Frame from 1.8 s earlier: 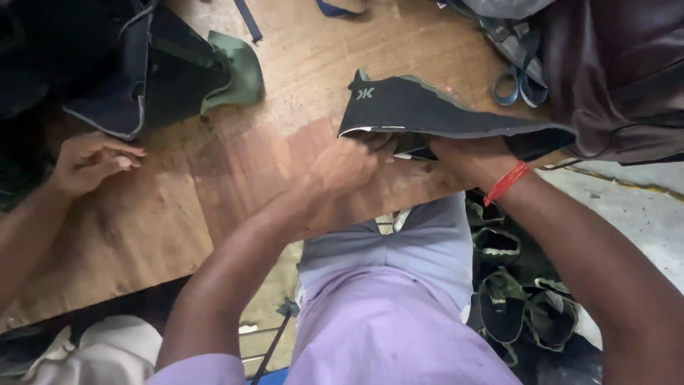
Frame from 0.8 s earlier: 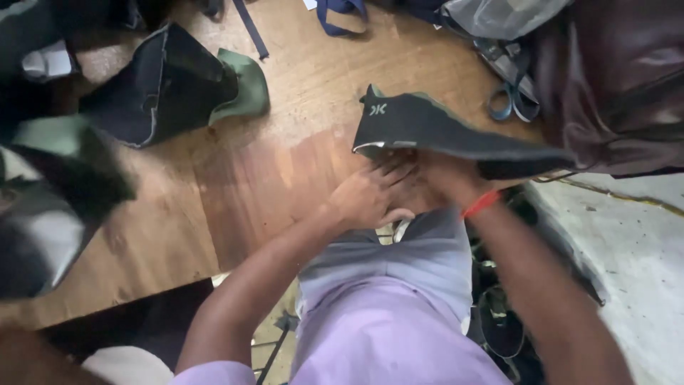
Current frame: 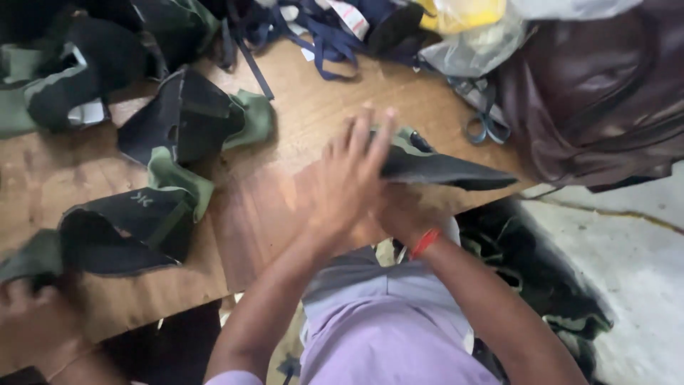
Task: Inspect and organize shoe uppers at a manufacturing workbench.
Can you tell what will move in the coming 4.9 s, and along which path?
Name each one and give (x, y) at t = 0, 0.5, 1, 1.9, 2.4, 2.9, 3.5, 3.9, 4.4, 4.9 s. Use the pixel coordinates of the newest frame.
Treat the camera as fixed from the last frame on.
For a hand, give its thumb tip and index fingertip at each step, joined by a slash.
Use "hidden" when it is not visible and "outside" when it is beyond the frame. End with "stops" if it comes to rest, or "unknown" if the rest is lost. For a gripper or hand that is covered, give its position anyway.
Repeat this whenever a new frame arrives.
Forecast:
black and green shoe upper: (427, 164) (373, 164) (384, 160) (413, 202) hidden hidden hidden hidden hidden hidden
black and green shoe upper: (195, 118) (195, 118) (195, 118) (195, 118) (195, 118) (197, 123) (467, 225) (482, 203) (391, 137) (394, 149)
left hand: (384, 163)/(386, 125) (352, 202)/(347, 188) (359, 196)/(350, 186) (423, 286)/(424, 265) (525, 314)/(569, 292) (224, 115)/(214, 121) (414, 242)/(427, 204) (405, 220)/(412, 187) (378, 185)/(399, 151) (351, 186)/(359, 165)
right hand: (376, 205)/(374, 193) (356, 224)/(363, 176) (384, 221)/(376, 200) (521, 171)/(483, 192) (382, 205)/(386, 207) (392, 205)/(393, 205) (471, 238)/(496, 188) (525, 258)/(521, 234) (466, 213)/(467, 203) (407, 164)/(397, 143)

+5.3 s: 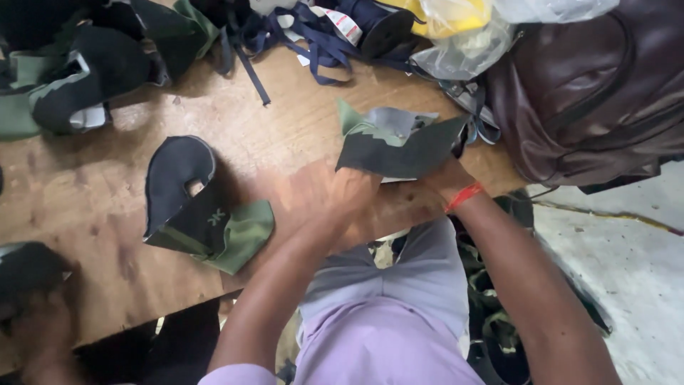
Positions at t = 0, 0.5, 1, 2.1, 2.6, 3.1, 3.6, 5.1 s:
black and green shoe upper: (398, 142) (399, 153) (399, 114) (402, 157) (404, 158) (419, 154) (381, 157) (383, 181)
left hand: (373, 174)/(381, 155) (411, 193)/(402, 156) (397, 168)/(389, 141) (410, 160)/(403, 128) (385, 112)/(380, 97) (371, 109)/(372, 108) (362, 173)/(378, 157) (388, 178)/(381, 160)
right hand: (404, 169)/(400, 145) (388, 156)/(396, 147) (385, 120)/(384, 101) (410, 161)/(410, 150) (405, 159)/(406, 153) (406, 192)/(408, 191) (396, 190)/(398, 164) (406, 206)/(406, 201)

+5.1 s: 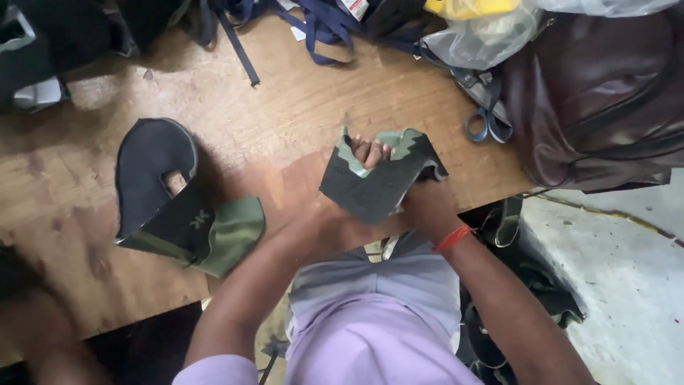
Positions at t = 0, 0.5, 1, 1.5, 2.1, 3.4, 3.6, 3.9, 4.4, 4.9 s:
black and green shoe upper: (382, 174) (390, 185) (402, 176) (386, 162) (379, 131) (374, 147) (379, 150) (378, 153) (360, 157) (365, 158)
left hand: (388, 173)/(381, 152) (387, 187)/(386, 161) (426, 196)/(438, 163) (390, 196)/(401, 166) (346, 149)/(352, 139) (385, 172)/(384, 165) (389, 168)/(385, 167) (388, 165)/(383, 159) (367, 177)/(380, 150) (376, 173)/(386, 148)
right hand: (403, 200)/(404, 194) (410, 183)/(400, 162) (403, 186)/(397, 159) (417, 186)/(416, 170) (377, 181)/(370, 152) (396, 161)/(399, 160) (401, 162)/(401, 148) (405, 156)/(401, 142) (388, 195)/(388, 183) (396, 185)/(393, 174)

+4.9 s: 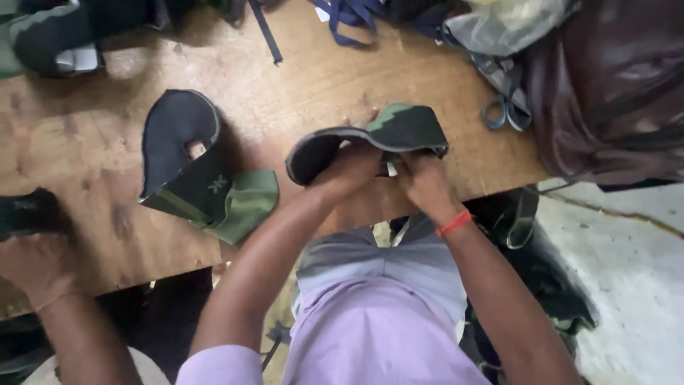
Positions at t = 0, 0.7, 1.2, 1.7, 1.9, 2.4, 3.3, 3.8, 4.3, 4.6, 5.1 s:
black and green shoe upper: (369, 137) (376, 125) (371, 132) (370, 129) (372, 127) (389, 136) (414, 121) (426, 145) (433, 145) (442, 143) (431, 143)
left hand: (379, 152)/(390, 128) (390, 126)/(395, 105) (376, 153)/(382, 119) (371, 152)/(380, 132) (368, 165)/(371, 149) (398, 210)/(401, 196) (392, 155)/(391, 129) (393, 157)/(394, 126) (386, 144)/(388, 141) (399, 150)/(405, 144) (397, 156)/(394, 147)
right hand: (398, 163)/(396, 153) (417, 157)/(413, 147) (389, 187)/(402, 148) (372, 186)/(388, 141) (399, 171)/(399, 149) (381, 161)/(384, 155) (391, 166)/(376, 147) (420, 151)/(410, 128) (396, 145)/(409, 119) (414, 139)/(422, 115) (422, 132)/(426, 113)

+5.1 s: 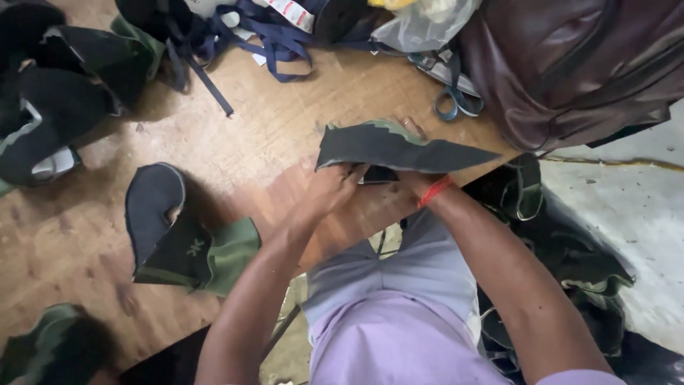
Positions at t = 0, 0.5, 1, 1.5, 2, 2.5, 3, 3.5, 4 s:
black and green shoe upper: (398, 149) (404, 147) (410, 154) (411, 154) (409, 137) (414, 142) (411, 159) (412, 154) (402, 113)
left hand: (367, 168)/(365, 159) (383, 182)/(375, 169) (372, 205)/(378, 174) (390, 206)/(388, 167) (426, 210)/(405, 144) (400, 223)/(389, 187) (404, 227)/(397, 212) (361, 155)/(367, 113) (335, 141)/(347, 105)
right hand: (386, 140)/(387, 122) (396, 142)/(393, 132) (399, 158)/(399, 145) (418, 162)/(411, 142) (421, 192)/(408, 186) (373, 170)/(359, 157) (365, 181)/(350, 165) (354, 200)/(347, 174) (347, 198)/(356, 151)

